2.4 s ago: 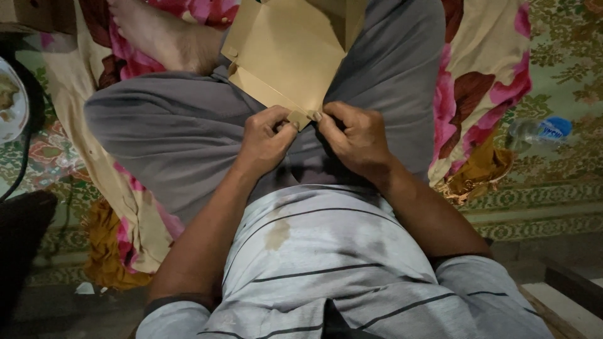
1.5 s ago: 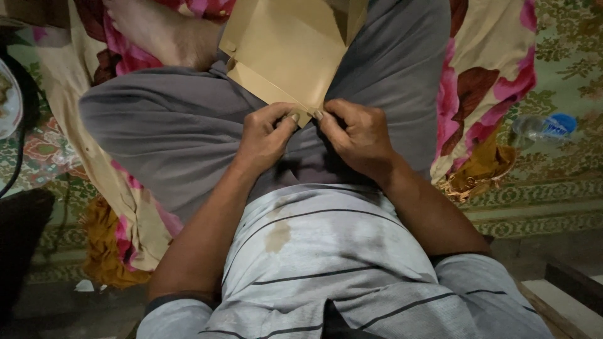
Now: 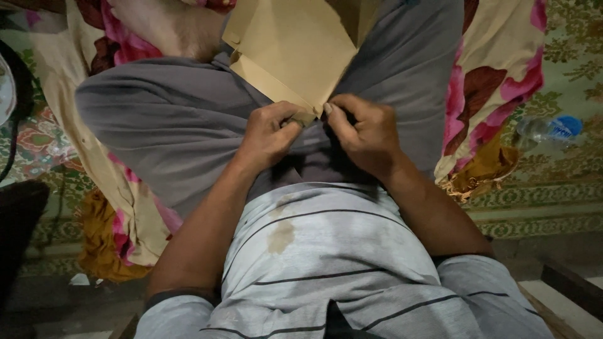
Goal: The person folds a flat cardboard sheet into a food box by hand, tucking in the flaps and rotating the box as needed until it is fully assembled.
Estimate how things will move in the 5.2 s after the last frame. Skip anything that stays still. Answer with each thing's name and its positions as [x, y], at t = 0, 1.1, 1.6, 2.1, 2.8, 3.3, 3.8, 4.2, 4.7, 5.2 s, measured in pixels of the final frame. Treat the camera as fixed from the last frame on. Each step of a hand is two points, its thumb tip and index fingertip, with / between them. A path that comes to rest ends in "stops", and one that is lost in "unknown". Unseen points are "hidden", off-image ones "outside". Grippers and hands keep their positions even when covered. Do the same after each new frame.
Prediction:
left hand: [295, 125]/[305, 117] [295, 119]/[302, 109] [295, 120]/[303, 110] [297, 118]/[299, 109] [297, 111]/[301, 109] [301, 111]/[307, 112] [306, 124]/[308, 117] [303, 119]/[308, 118] [298, 118]/[306, 111] [296, 117]/[302, 112]
right hand: [329, 103]/[325, 107] [323, 99]/[332, 99] [329, 98]/[333, 101] [344, 95]/[343, 105] [344, 94]/[343, 102] [334, 103]/[336, 102] [333, 104]/[331, 108] [333, 100]/[331, 108] [325, 105]/[332, 108] [330, 102]/[332, 108]

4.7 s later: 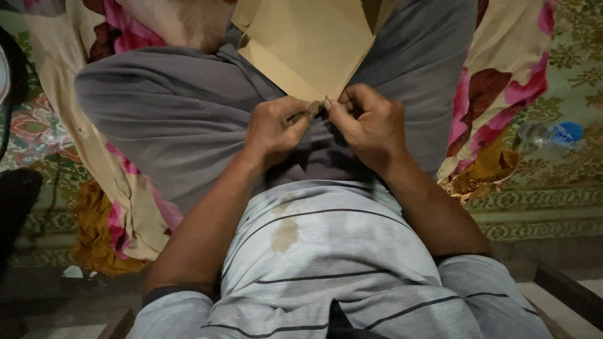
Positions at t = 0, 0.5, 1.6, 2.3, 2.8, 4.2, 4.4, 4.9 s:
brown cardboard food box: [311, 40] [309, 42] [310, 42] [309, 41] [310, 40] [336, 58] [332, 59] [327, 60]
left hand: [305, 114]/[313, 107] [303, 113]/[309, 108] [307, 120]/[313, 112] [304, 117]/[313, 108] [303, 113]/[303, 120] [334, 163]/[344, 162] [330, 161]/[339, 159] [320, 129]/[325, 128]
right hand: [333, 102]/[341, 105] [339, 100]/[341, 105] [337, 103]/[339, 107] [339, 97]/[343, 107] [334, 109]/[338, 111] [350, 160]/[360, 164] [350, 157]/[358, 158] [352, 152]/[355, 151]

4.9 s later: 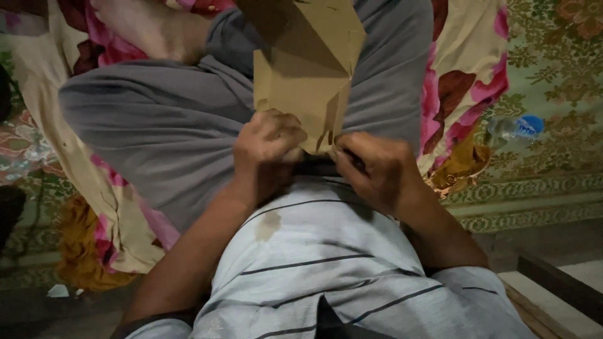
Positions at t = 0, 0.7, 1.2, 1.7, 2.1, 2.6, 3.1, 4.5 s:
left hand: [302, 135]/[307, 133] [302, 136]/[315, 141] [309, 138]/[320, 141] [300, 138]/[319, 145] [302, 141]/[315, 145] [303, 141]/[311, 145] [297, 142]/[317, 146] [305, 141]/[310, 141]
right hand: [333, 154]/[336, 153] [340, 140]/[342, 147] [337, 139]/[348, 151] [331, 145]/[340, 152] [329, 141]/[346, 153] [327, 144]/[335, 153] [327, 142]/[333, 149] [334, 141]/[330, 141]

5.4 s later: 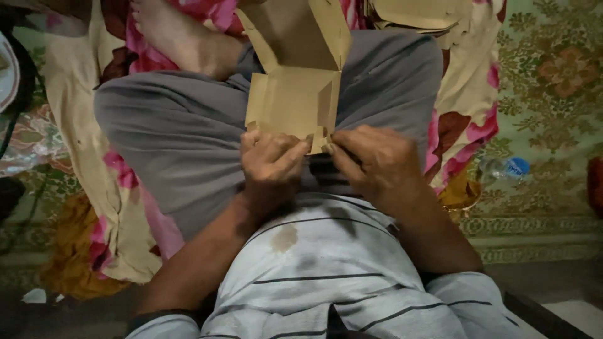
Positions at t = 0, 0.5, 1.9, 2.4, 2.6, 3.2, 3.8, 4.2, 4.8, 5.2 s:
brown cardboard food box: [296, 70] [290, 67] [298, 71] [295, 71] [296, 71] [295, 71] [303, 74] [305, 75] [313, 71] [316, 72]
left hand: [303, 137]/[309, 144] [302, 139]/[311, 137] [318, 157]/[315, 143] [302, 154]/[306, 154] [306, 149]/[306, 152] [307, 155]/[310, 159] [304, 156]/[305, 162] [305, 154]/[308, 159] [308, 156]/[306, 165] [305, 159]/[306, 166]
right hand: [331, 145]/[329, 143] [322, 142]/[321, 138] [331, 136]/[327, 135] [325, 144]/[322, 141] [324, 142]/[320, 138] [320, 137]/[318, 134] [323, 157]/[307, 137] [316, 155]/[315, 149] [320, 141]/[316, 141] [316, 144]/[318, 139]

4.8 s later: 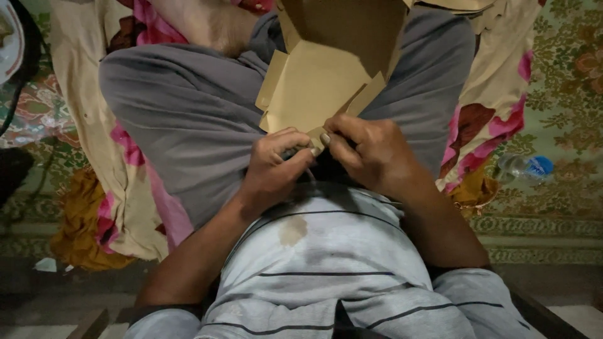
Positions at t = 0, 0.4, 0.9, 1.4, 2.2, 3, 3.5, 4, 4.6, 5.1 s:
brown cardboard food box: [330, 60] [333, 62] [332, 62] [334, 63] [333, 62] [328, 66] [329, 66] [324, 68] [331, 69] [332, 75]
left hand: [317, 149]/[314, 159] [314, 152]/[314, 160] [307, 149]/[312, 157] [313, 149]/[320, 147] [314, 153]/[308, 160] [322, 159]/[314, 164] [318, 154]/[311, 157] [322, 156]/[323, 157] [319, 156]/[319, 156] [320, 157]/[327, 152]
right hand: [331, 135]/[327, 135] [327, 138]/[329, 132] [323, 140]/[319, 125] [322, 140]/[320, 130] [322, 140]/[318, 126] [350, 149]/[361, 143] [344, 140]/[350, 145] [334, 143]/[336, 132] [337, 144]/[353, 118] [353, 137]/[362, 120]

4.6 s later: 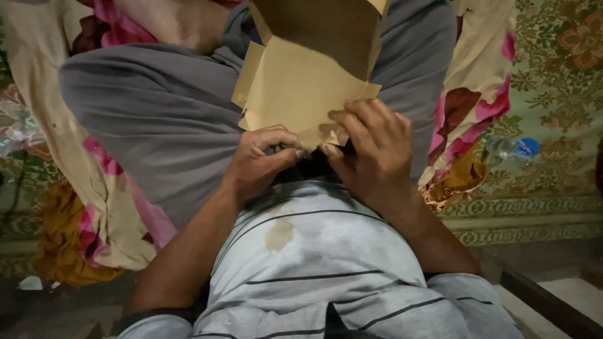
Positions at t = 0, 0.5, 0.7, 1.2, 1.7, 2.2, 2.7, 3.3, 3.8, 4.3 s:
brown cardboard food box: [309, 64] [311, 70] [311, 74] [307, 80] stops
left hand: [303, 153]/[303, 154] [304, 154]/[311, 149] [306, 151]/[315, 147] [303, 149]/[314, 148] [304, 147]/[312, 147] [304, 148]/[310, 150] [302, 147]/[309, 146] stops
right hand: [319, 141]/[335, 114] [335, 133]/[345, 115] [331, 140]/[345, 124] [350, 136]/[347, 136] [349, 151]/[341, 136] [345, 152]/[336, 142] [344, 139]/[343, 140] [343, 147]/[344, 149] [340, 145]/[339, 145] [337, 145]/[335, 146]

